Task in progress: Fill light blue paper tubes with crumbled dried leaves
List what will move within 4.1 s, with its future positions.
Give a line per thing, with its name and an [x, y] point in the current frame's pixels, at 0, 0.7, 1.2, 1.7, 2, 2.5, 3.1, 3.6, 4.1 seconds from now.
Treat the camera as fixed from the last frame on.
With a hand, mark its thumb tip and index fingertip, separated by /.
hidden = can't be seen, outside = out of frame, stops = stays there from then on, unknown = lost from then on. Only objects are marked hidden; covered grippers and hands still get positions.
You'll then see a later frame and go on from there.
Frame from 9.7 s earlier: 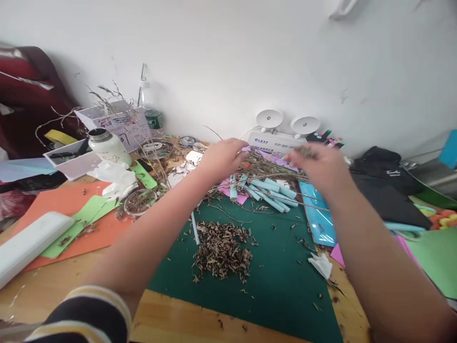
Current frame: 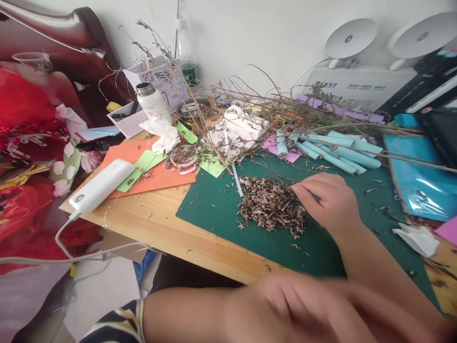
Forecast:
bunch of dried twigs: [307, 116] [307, 116] [307, 116] [307, 116] [292, 113] [290, 115] [295, 108] [304, 110] [321, 106]
right hand: [295, 186]/[295, 195] [293, 186]/[292, 193] [321, 175]/[311, 180] [339, 110]/[331, 115] [328, 105]/[320, 105] [322, 110]/[319, 114] [316, 104]/[320, 110] [320, 99]/[317, 101] [348, 81]/[339, 87]

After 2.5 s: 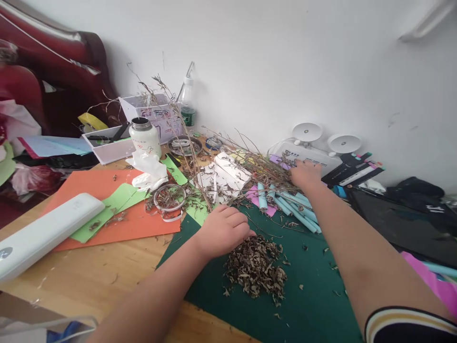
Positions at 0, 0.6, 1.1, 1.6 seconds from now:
bunch of dried twigs: [270, 171] [275, 170] [283, 176] [295, 177]
left hand: [254, 233]/[242, 231] [254, 233]/[242, 231] [281, 184]/[276, 171] [296, 194]/[294, 180]
right hand: [293, 174]/[290, 176] [290, 171]/[292, 175] [292, 167]/[289, 167] [311, 162]/[304, 163]

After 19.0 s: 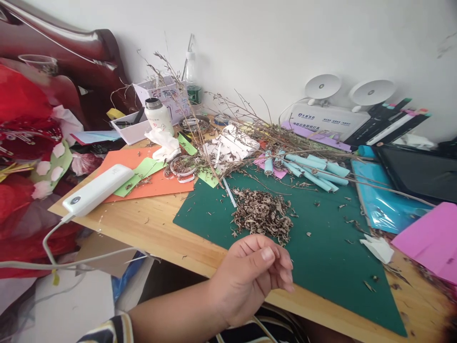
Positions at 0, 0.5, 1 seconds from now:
left hand: [275, 251]/[277, 263] [225, 246]/[226, 253] [178, 212]/[183, 215]

